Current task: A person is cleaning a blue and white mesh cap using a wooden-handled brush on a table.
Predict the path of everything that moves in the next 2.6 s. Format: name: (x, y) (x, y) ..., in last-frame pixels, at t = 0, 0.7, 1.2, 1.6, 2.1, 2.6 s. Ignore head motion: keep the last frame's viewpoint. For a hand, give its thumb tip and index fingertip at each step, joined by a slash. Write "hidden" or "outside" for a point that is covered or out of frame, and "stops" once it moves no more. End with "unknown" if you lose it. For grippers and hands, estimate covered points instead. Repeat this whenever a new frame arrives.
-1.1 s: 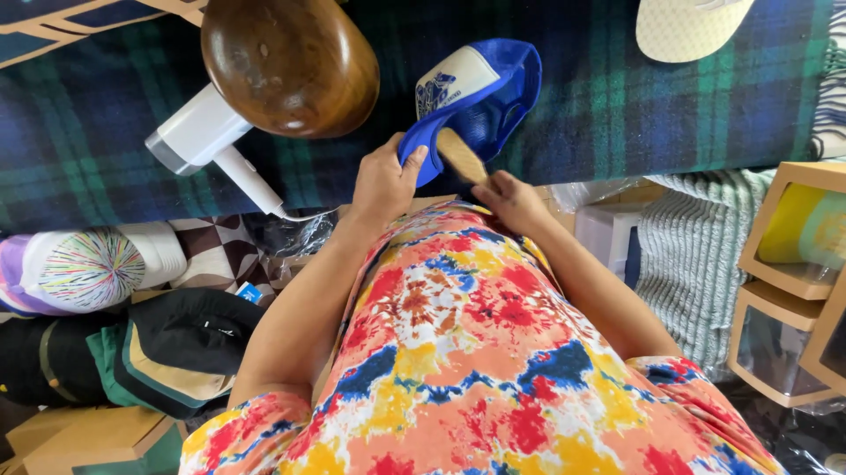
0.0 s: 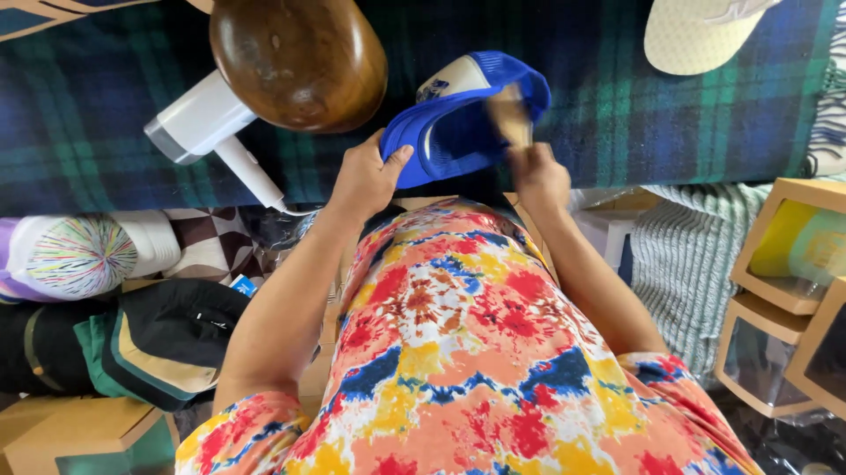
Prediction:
blue and white mesh cap: (465, 116) (470, 115) (476, 104) (487, 118) (504, 88) (502, 92)
wooden-handled brush: (513, 123) (535, 133) (460, 151) (510, 187) (467, 168) (498, 123)
left hand: (411, 142)/(399, 133) (415, 136)/(406, 131) (425, 133)/(412, 126) (442, 97)/(445, 90) (477, 59)/(477, 48) (466, 80)/(467, 60)
right hand: (511, 151)/(529, 160) (532, 162)/(546, 176) (470, 179)/(491, 182) (533, 210)/(547, 217) (491, 194)/(496, 184) (512, 161)/(517, 160)

